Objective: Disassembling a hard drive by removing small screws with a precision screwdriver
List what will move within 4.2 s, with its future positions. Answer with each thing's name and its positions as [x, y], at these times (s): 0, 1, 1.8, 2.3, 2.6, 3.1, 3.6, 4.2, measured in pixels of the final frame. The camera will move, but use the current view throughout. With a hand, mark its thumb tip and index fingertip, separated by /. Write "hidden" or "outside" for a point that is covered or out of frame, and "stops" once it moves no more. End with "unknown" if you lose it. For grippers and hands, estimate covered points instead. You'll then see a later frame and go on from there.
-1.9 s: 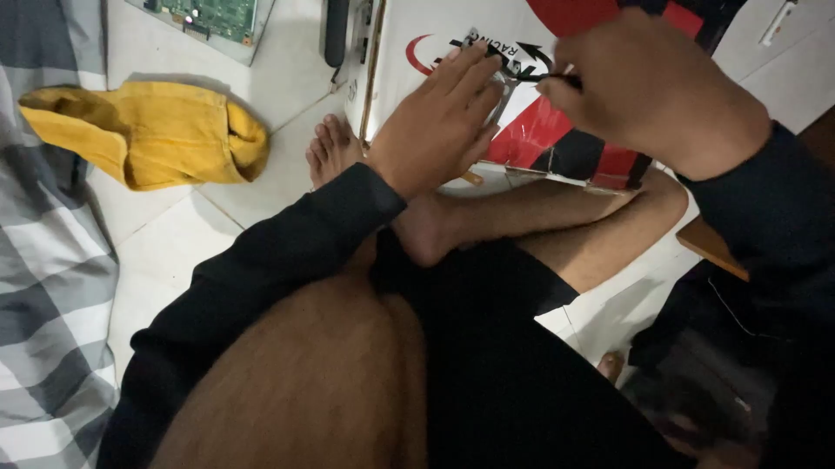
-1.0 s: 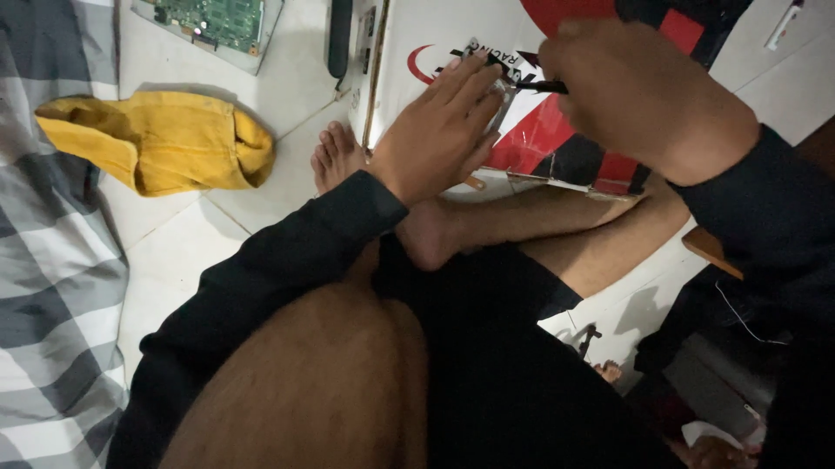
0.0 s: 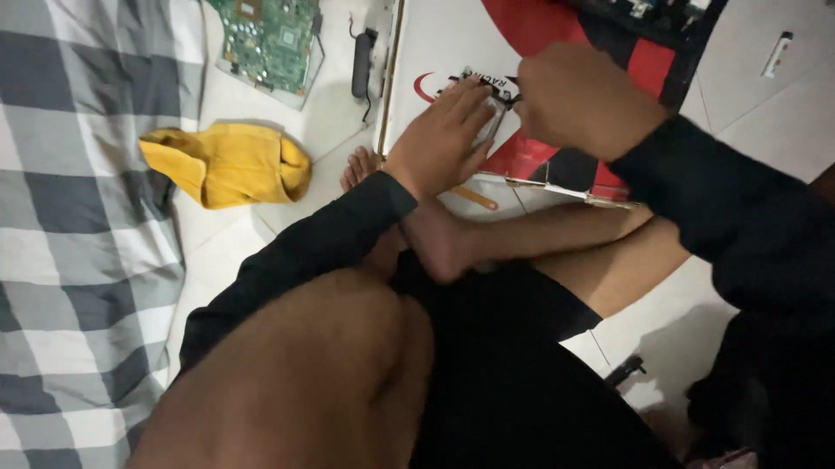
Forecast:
black precision screwdriver: [518, 100] [592, 112] [596, 120] [602, 110] [610, 122] [496, 174] [474, 159] [470, 147]
left hand: [494, 139]/[495, 107] [452, 11]/outside outside outside outside [431, 149]/[436, 150] [426, 137]/[430, 142] [409, 125]/[416, 134]
right hand: [522, 106]/[546, 99] [594, 121]/[591, 112] [599, 128]/[599, 121] [608, 118]/[602, 113] [617, 136]/[606, 134] [492, 180]/[482, 154] [480, 172]/[466, 146] [476, 156]/[457, 133]

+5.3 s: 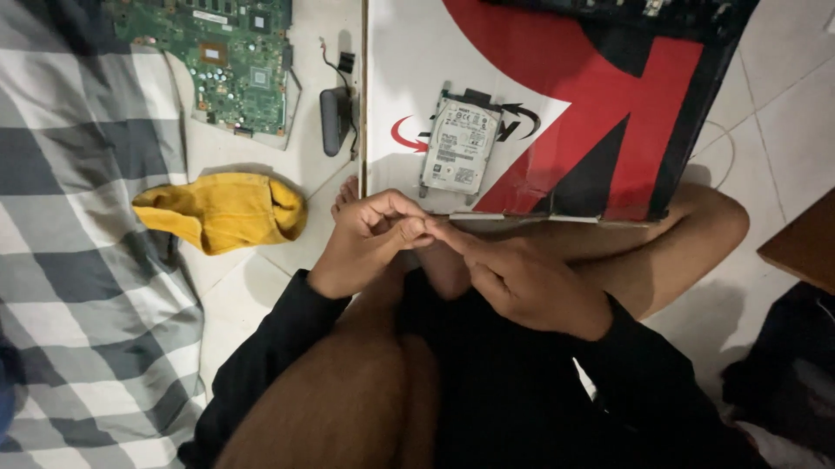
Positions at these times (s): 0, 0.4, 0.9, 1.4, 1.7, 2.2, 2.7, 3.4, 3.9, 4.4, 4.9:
black precision screwdriver: [467, 249] [462, 209] [456, 161] [445, 165] [437, 160] [437, 154] [429, 154] [439, 150] [428, 153] [418, 156] [417, 155]
left hand: [425, 220]/[431, 221] [438, 209]/[441, 213] [427, 192]/[419, 172] [417, 197]/[410, 176] [434, 188]/[415, 168] [418, 196]/[411, 172] [406, 191]/[410, 165] [416, 192]/[412, 160] [408, 197]/[405, 164] stops
right hand: [474, 255]/[433, 214] [468, 239]/[436, 201] [447, 169]/[424, 138] [442, 174]/[419, 147] [431, 168]/[417, 148] [434, 160]/[417, 153] [424, 161]/[411, 157] [442, 163]/[454, 160] [461, 146]/[450, 159] [467, 141]/[461, 166] [465, 159]/[456, 169]

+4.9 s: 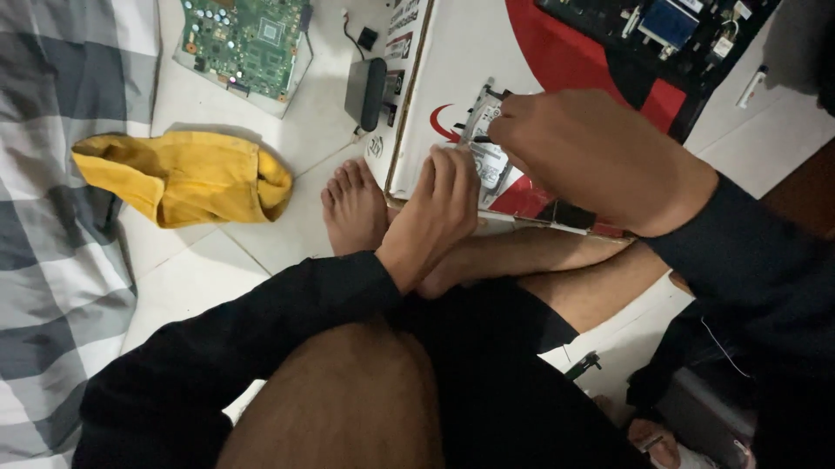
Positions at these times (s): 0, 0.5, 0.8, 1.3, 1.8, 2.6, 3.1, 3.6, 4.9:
right hand: [536, 150]/[527, 159] [538, 135]/[544, 167] [536, 139]/[506, 143] [517, 138]/[519, 158] [507, 136]/[542, 162] [542, 136]/[511, 149] [511, 137]/[545, 167] [526, 141]/[500, 146] [542, 129]/[538, 154]

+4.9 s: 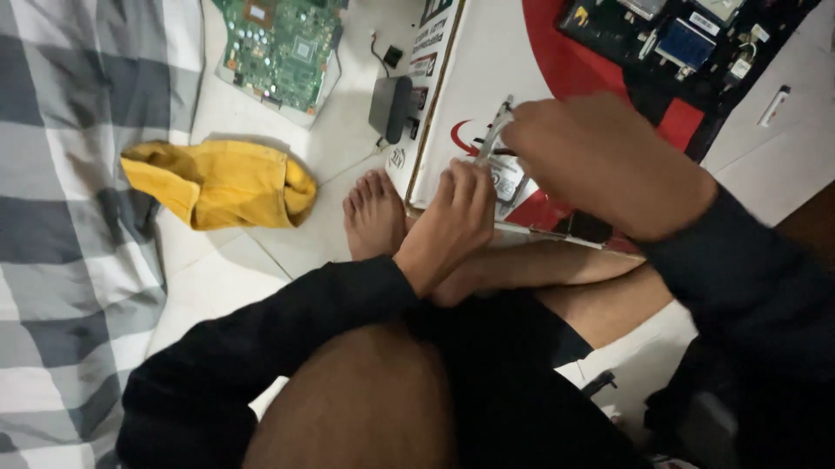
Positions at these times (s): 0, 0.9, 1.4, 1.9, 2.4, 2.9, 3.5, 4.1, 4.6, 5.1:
black precision screwdriver: hidden [582, 198] [594, 195] [602, 192] [647, 198] [742, 303] [726, 299] [728, 304] [718, 305] [699, 292]
left hand: [479, 191]/[480, 162] outside outside outside [728, 68]/[727, 69] [749, 226]/[740, 223] [705, 232]/[693, 233] [674, 224]/[665, 226] [669, 232]/[662, 234] [590, 188]/[573, 186]
right hand: [555, 146]/[550, 171] [577, 197]/[578, 189] [583, 189]/[589, 183] [594, 185]/[591, 181] [641, 201]/[640, 185] [742, 304]/[758, 268] [722, 308]/[731, 273] [723, 311]/[734, 281] [709, 308]/[724, 281] [691, 300]/[707, 281]

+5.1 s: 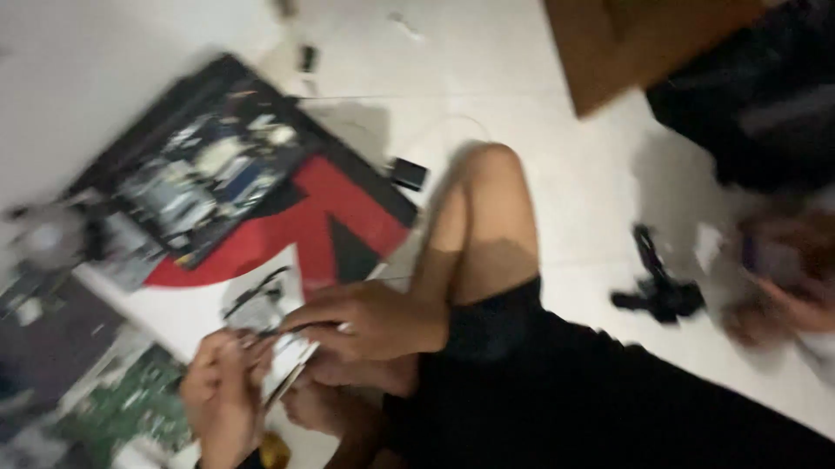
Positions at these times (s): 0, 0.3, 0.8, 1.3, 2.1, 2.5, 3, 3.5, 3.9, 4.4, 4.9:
black precision screwdriver: [295, 328] [289, 331] [310, 352] [328, 370] [260, 365] [237, 305] [224, 309] [214, 320] [204, 328] [210, 319] [218, 314]
left hand: [229, 345]/[241, 342] [235, 334]/[243, 340] [283, 350]/[295, 356] [302, 365]/[311, 360] [258, 370]/[267, 364] [244, 360]/[241, 356] [255, 353]/[254, 350] [261, 350]/[257, 348] stops
right hand: [303, 333]/[280, 328] [356, 305]/[329, 295] [340, 338]/[305, 328] [328, 376]/[287, 366] [274, 360]/[234, 374] [236, 309]/[232, 315] [221, 319]/[220, 318] [212, 328]/[238, 331] [205, 332]/[229, 338] [202, 332]/[220, 330] [209, 326]/[221, 320]

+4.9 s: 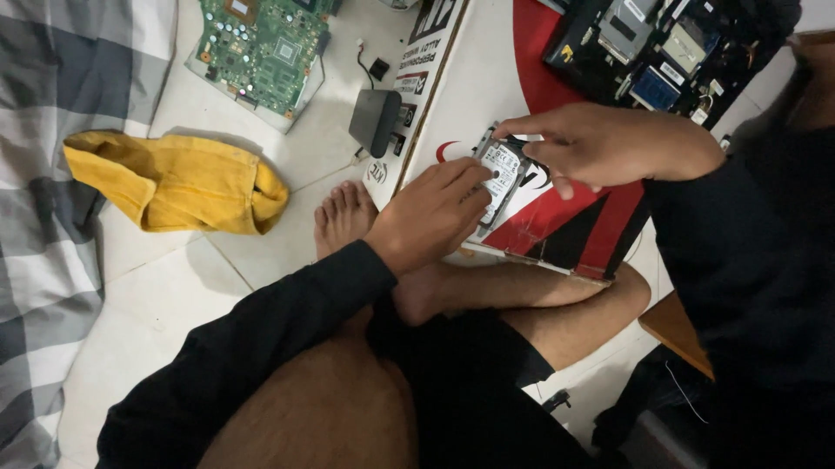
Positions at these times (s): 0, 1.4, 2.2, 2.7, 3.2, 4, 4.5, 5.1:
black precision screwdriver: [524, 143] [526, 143] [521, 141] [522, 143] [522, 159] [527, 158] [530, 155] [527, 168]
left hand: [483, 206]/[482, 201] [485, 205]/[483, 200] [493, 192]/[489, 186] [491, 192]/[488, 175] [479, 196]/[480, 186] [479, 193]/[476, 181] [474, 196]/[477, 186] [496, 209]/[482, 201]
right hand: [523, 148]/[490, 132] [521, 145]/[495, 160] [525, 143]/[495, 129] [529, 156]/[491, 127] [524, 174]/[493, 145] [527, 173]/[489, 146] [533, 165]/[500, 138] [525, 178]/[507, 150]

